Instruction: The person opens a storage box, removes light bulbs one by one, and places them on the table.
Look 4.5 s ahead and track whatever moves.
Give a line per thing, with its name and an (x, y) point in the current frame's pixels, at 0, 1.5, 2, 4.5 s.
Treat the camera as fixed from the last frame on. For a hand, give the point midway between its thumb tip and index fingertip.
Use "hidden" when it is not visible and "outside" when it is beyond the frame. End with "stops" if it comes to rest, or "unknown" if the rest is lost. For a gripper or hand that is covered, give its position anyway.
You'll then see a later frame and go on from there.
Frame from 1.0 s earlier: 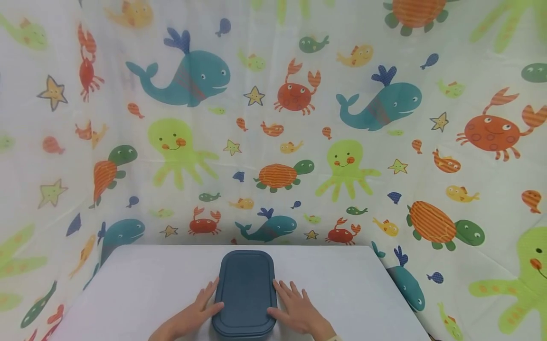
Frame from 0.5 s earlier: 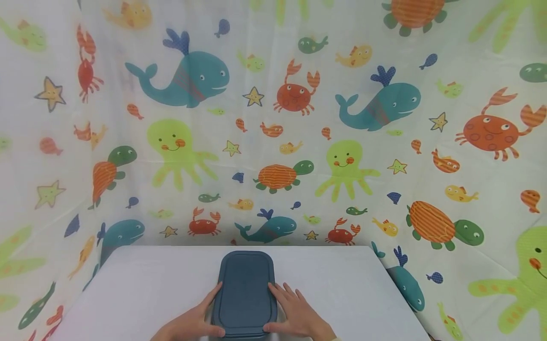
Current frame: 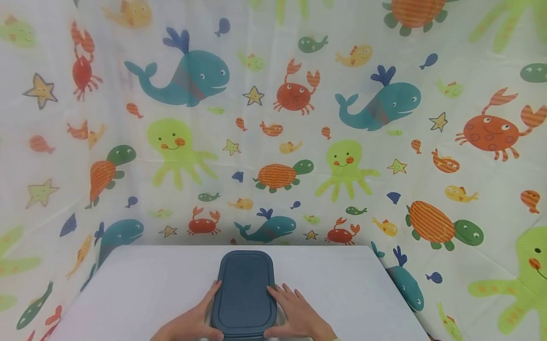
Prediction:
dark blue box lid: (245, 292) (242, 283) (220, 287) (184, 302)
left hand: (219, 304) (216, 299) (192, 308) (158, 323)

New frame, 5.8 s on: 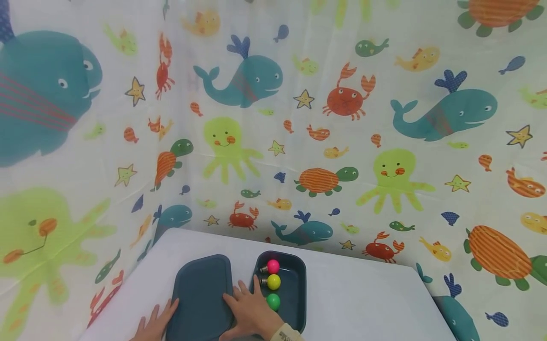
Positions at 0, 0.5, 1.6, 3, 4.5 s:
left hand: (173, 324) (173, 326) (177, 319) (244, 305) (252, 303)
right hand: (215, 318) (215, 323) (216, 314) (261, 278) (278, 282)

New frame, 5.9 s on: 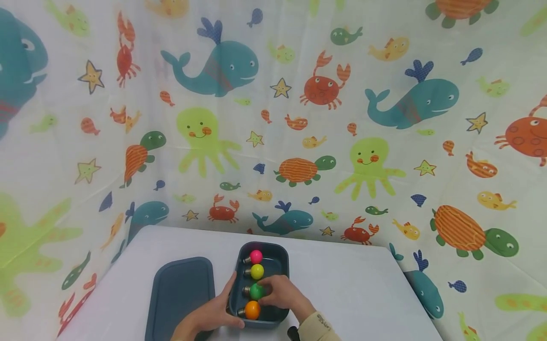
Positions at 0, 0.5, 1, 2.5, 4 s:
green light bulb: (256, 292) (257, 291) (257, 291) (259, 281) (300, 259)
right hand: (253, 297) (253, 295) (254, 290) (255, 282) (297, 260)

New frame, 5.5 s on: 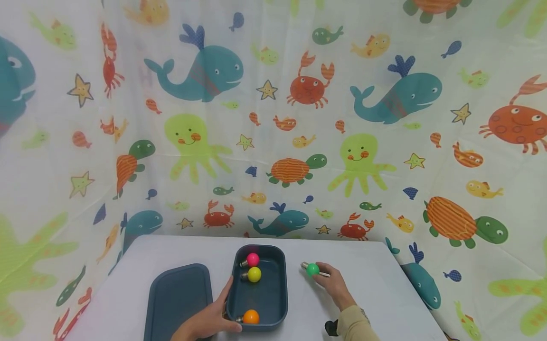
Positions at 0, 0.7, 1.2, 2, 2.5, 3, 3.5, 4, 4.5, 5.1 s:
right hand: (309, 271) (309, 273) (314, 272) (314, 272) (318, 265) (317, 256) (297, 249) (284, 248) (274, 251) (264, 254)

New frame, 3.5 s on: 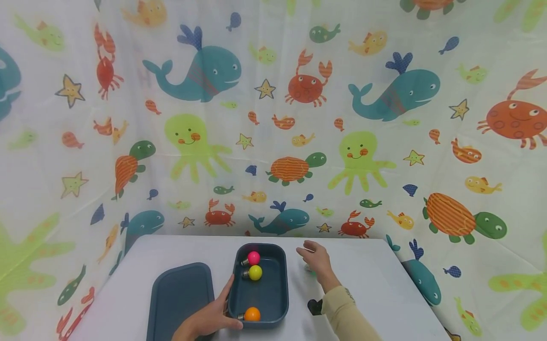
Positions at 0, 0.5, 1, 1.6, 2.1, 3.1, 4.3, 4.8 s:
right hand: (297, 247) (284, 246) (274, 250) (264, 252) (260, 259) (254, 267) (250, 271) (249, 270)

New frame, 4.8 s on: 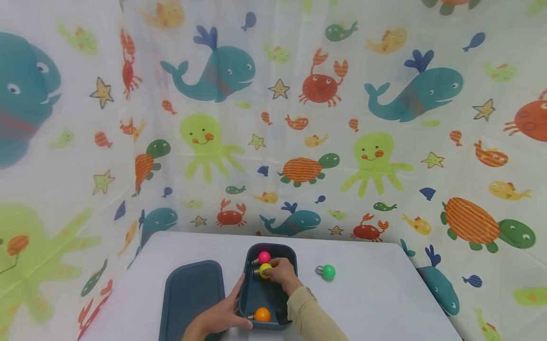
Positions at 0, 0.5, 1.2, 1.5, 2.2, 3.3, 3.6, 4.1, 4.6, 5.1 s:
yellow light bulb: (265, 271) (268, 264) (277, 264) (284, 261) (299, 258) (323, 267) (326, 273) (328, 282) (328, 284) hidden
right hand: (260, 270) (263, 264) (272, 263) (280, 259) (295, 256) (319, 266) (322, 272) (325, 281) (326, 284) unknown

